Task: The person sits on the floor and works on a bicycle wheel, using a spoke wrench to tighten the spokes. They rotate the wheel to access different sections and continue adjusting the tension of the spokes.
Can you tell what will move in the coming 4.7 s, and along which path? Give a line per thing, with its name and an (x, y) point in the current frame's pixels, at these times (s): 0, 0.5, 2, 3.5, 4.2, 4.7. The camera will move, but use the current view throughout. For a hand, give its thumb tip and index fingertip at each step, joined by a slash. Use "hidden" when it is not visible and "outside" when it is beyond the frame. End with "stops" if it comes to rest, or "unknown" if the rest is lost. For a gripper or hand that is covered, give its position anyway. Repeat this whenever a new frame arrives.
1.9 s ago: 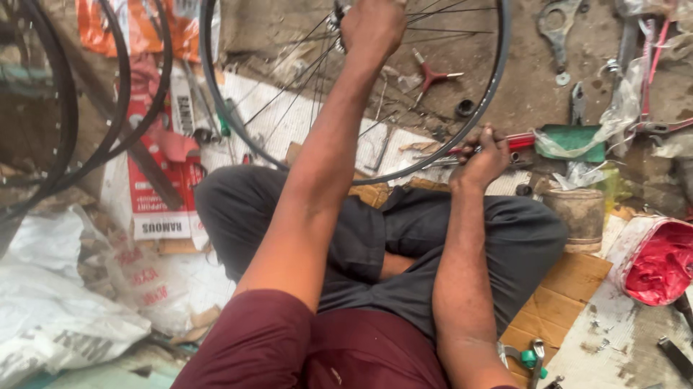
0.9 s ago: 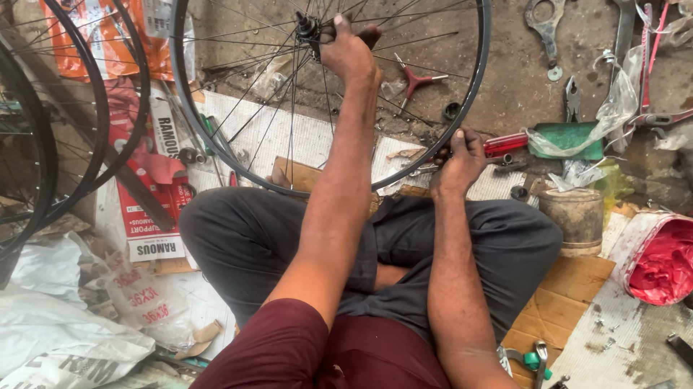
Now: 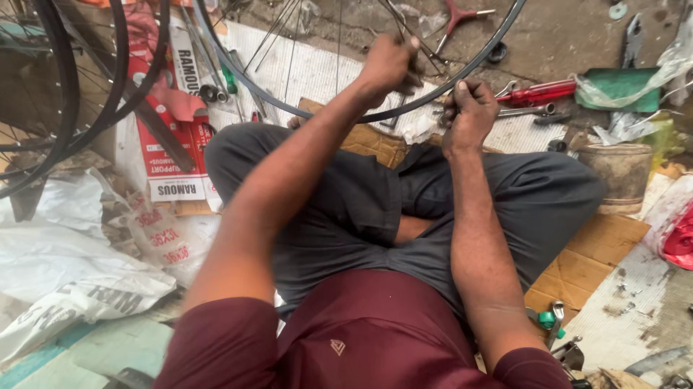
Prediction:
partly laced black bicycle wheel: (355, 22) (337, 52) (331, 54) (357, 60) outside outside
left hand: (416, 39)/(417, 52) (411, 61)/(406, 68) (410, 66)/(409, 66) (423, 84)/(420, 94) (409, 100)/(410, 78) (416, 96)/(417, 69)
right hand: (460, 83)/(459, 85) (456, 82)/(457, 84) (441, 107)/(442, 109) (523, 91)/(505, 91) outside (372, 19)/outside

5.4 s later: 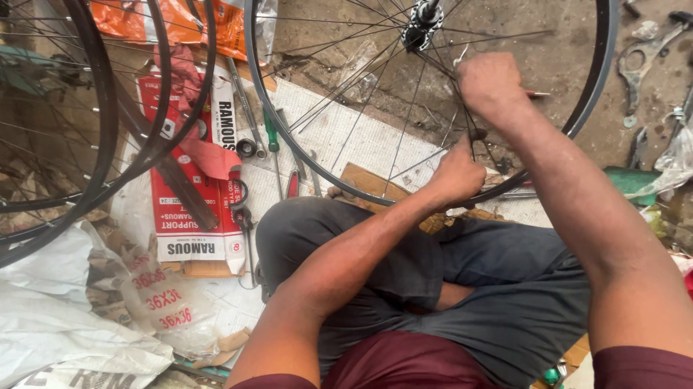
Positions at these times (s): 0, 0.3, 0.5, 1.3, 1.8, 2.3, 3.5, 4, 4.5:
partly laced black bicycle wheel: (426, 32) (434, 45) (459, 84) (475, 104) (478, 98) (460, 101) (454, 105) (470, 101) (454, 109)
left hand: (478, 166)/(477, 132) (480, 181)/(480, 148) (476, 216)/(474, 192) (475, 230)/(480, 220) (478, 211)/(468, 197) outside outside unknown
right hand: (468, 83)/(473, 84) (461, 119)/(469, 114) (464, 158)/(477, 161) (479, 142)/(469, 145) (478, 148)/(470, 154) (462, 159)/(461, 167) (464, 165)/(463, 176) (460, 164)/(457, 173) (457, 166)/(457, 174)

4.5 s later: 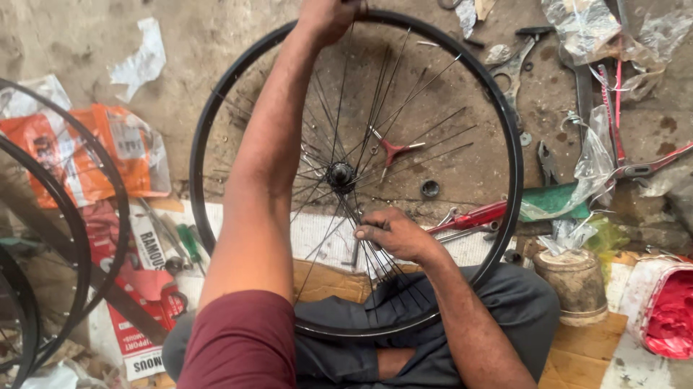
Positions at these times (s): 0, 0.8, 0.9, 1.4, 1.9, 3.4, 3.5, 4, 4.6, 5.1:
partly laced black bicycle wheel: (349, 176) (352, 173) (350, 170) (351, 171) (354, 171) (358, 168) (358, 164) (359, 164) (364, 163) (366, 161)
left hand: (363, 0)/(354, 7) (357, 20)/(360, 3) (356, 20)/(358, 3) (369, 12)/(362, 1) (325, 4)/(322, 1) (285, 13)/(287, 2) (270, 19)/(271, 12) (254, 35)/(250, 26) (263, 44)/(257, 29) (226, 71)/(224, 59)
right hand: (355, 230)/(364, 235) (358, 227)/(369, 235) (358, 227)/(368, 235) (359, 228)/(364, 233) (363, 227)/(372, 233) (366, 223)/(376, 230) (367, 222)/(377, 230) (367, 222)/(380, 230) (373, 224)/(385, 230) (376, 220)/(389, 227)

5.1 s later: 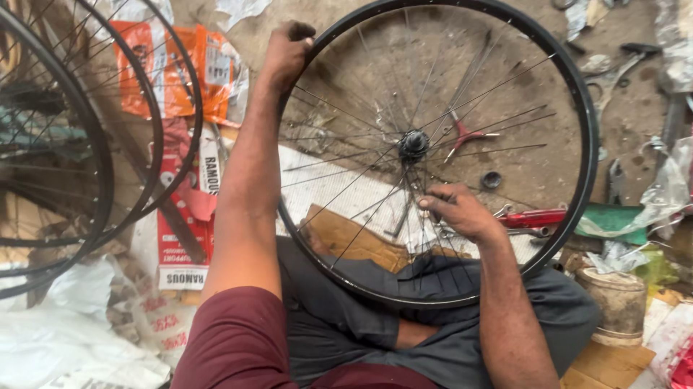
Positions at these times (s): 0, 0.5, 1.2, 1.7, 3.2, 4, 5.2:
left hand: (313, 40)/(314, 30) (309, 64)/(309, 43) (294, 98)/(290, 82) (295, 105)/(291, 86) (295, 146)/(287, 132) (294, 153)/(288, 135) (279, 130)/(282, 129)
right hand: (420, 203)/(430, 213) (420, 200)/(430, 211) (429, 198)/(435, 208) (431, 197)/(438, 207) (438, 190)/(443, 196) (442, 189)/(445, 196) (443, 192)/(448, 199)

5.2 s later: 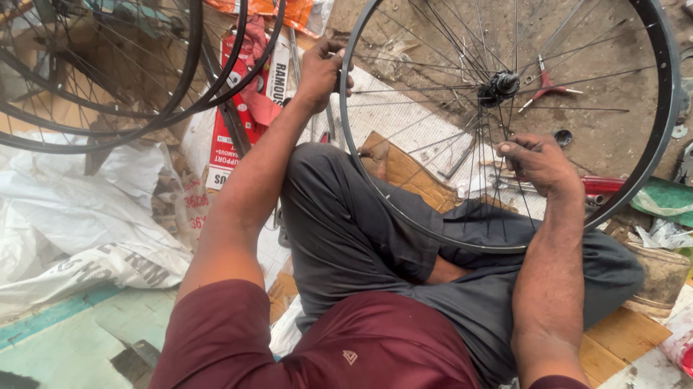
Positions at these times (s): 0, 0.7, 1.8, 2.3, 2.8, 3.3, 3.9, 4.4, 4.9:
partly laced black bicycle wheel: (502, 90) (504, 95) (487, 141) (471, 168) (475, 177) (464, 176) (449, 169) (455, 173) (442, 176)
left hand: (342, 49)/(345, 49) (357, 63)/(354, 43) (401, 111)/(403, 112) (416, 243)/(428, 236) (407, 240)/(418, 234) (408, 243)/(426, 236) (409, 238)/(419, 232) (413, 231)/(419, 233) (412, 233)/(423, 237)
right hand: (500, 148)/(503, 157) (502, 157)/(504, 166) (498, 165)/(499, 166) (490, 162)/(492, 172) (498, 169)/(496, 177) (491, 169)/(493, 178) (489, 173)/(496, 183) (490, 178)/(497, 191) (500, 191)/(503, 198)

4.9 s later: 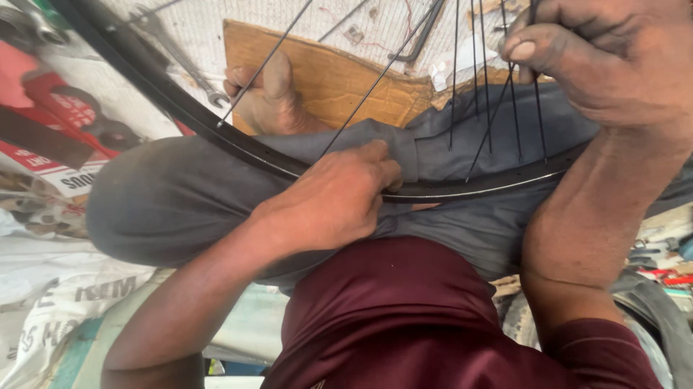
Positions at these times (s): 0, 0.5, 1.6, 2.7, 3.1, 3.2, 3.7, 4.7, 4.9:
partly laced black bicycle wheel: (379, 54) (374, 41) (380, 27) (361, 33) (430, 54) (437, 60) (434, 72) (571, 62) (567, 47)
left hand: (370, 196)/(389, 189) (371, 181)/(391, 175) (490, 135)/(461, 150) (512, 86)/(487, 83) (549, 47)/(523, 77) (553, 50)/(525, 78) (544, 55)/(514, 76) (674, 104)/(618, 113) (670, 103)/(613, 116)
right hand: (513, 41)/(518, 50) (508, 53)/(519, 63) (485, 8)/(498, 23) (604, 139)/(615, 127) (575, 133)/(579, 124) (564, 139)/(568, 128) (563, 141)/(573, 132) (616, 140)/(629, 147) (612, 144)/(629, 156)

